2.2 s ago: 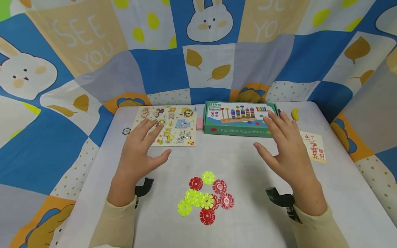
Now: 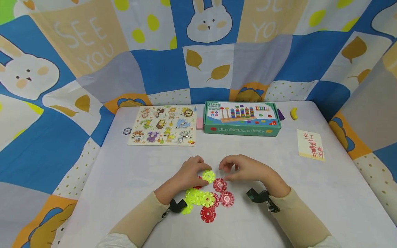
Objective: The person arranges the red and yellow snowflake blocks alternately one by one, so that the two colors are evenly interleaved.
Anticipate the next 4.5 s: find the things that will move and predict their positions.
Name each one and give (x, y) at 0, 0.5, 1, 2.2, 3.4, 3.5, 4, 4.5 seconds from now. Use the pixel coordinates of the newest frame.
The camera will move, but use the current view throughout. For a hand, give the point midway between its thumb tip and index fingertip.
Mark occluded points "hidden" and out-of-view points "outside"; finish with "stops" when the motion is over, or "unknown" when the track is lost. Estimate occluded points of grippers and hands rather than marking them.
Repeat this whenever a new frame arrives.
yellow snowflake block: (208, 176) (208, 176) (207, 174) (209, 179) (197, 162) (194, 160) (178, 146) (172, 143)
left hand: (211, 177) (209, 177) (208, 176) (212, 180) (200, 164) (198, 162) (182, 148) (175, 144)
right hand: (223, 176) (219, 186) stops

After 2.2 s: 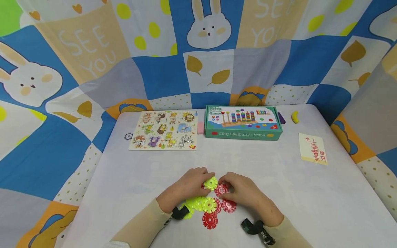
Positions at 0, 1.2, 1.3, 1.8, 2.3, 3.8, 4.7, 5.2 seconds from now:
yellow snowflake block: (211, 183) (199, 167) (195, 164) (179, 151) (173, 148) (179, 157) stops
left hand: (214, 184) (201, 169) (199, 166) (183, 153) (176, 149) (181, 158) stops

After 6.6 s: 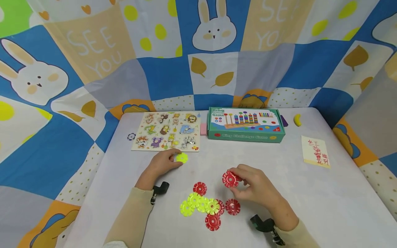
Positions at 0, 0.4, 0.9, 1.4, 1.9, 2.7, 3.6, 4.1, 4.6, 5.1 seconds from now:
red snowflake block: (230, 179) (233, 164) (228, 145) (210, 140) (196, 147) (194, 160) stops
left hand: (183, 159) (183, 159) (183, 159) (182, 158) (182, 159) (182, 159) (183, 158) (190, 159) (193, 160) (193, 160)
right hand: (229, 182) (232, 168) (227, 149) (210, 142) (196, 148) (196, 163) (197, 160) (205, 164) (209, 172) (210, 197)

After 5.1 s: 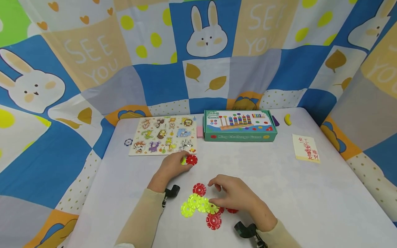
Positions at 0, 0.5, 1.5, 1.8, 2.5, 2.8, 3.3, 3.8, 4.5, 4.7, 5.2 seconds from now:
yellow snowflake block: (212, 206) (212, 205) (213, 202) (214, 196) (215, 167) (214, 157) (210, 147) (209, 146) (206, 154) (205, 157) (205, 159)
right hand: (210, 196) (210, 210) (211, 206) (212, 199) (214, 170) (213, 160) (209, 149) (208, 148) (205, 156) (204, 158) (203, 160)

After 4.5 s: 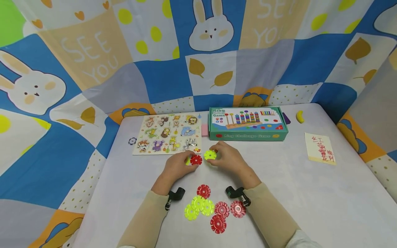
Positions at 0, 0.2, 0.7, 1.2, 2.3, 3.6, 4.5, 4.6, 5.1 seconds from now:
left hand: (197, 161) (197, 161) (198, 161) (197, 161) (209, 160) stops
right hand: (209, 157) (209, 159) (208, 161) (210, 161) (216, 162) (234, 209) (237, 213) stops

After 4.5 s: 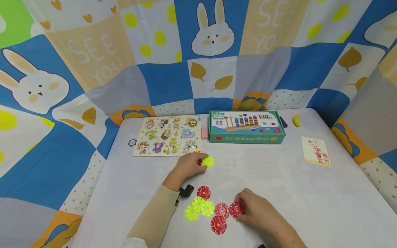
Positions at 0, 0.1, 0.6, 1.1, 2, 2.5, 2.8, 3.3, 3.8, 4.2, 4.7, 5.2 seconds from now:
red snowflake block: (236, 210) (236, 210) (235, 210) (236, 210) (231, 168) (224, 157) (221, 161) stops
right hand: (237, 213) (237, 213) (235, 214) (234, 213) (229, 171) (223, 159) (221, 162) (223, 162) (223, 162) (223, 161) (224, 171) (209, 205)

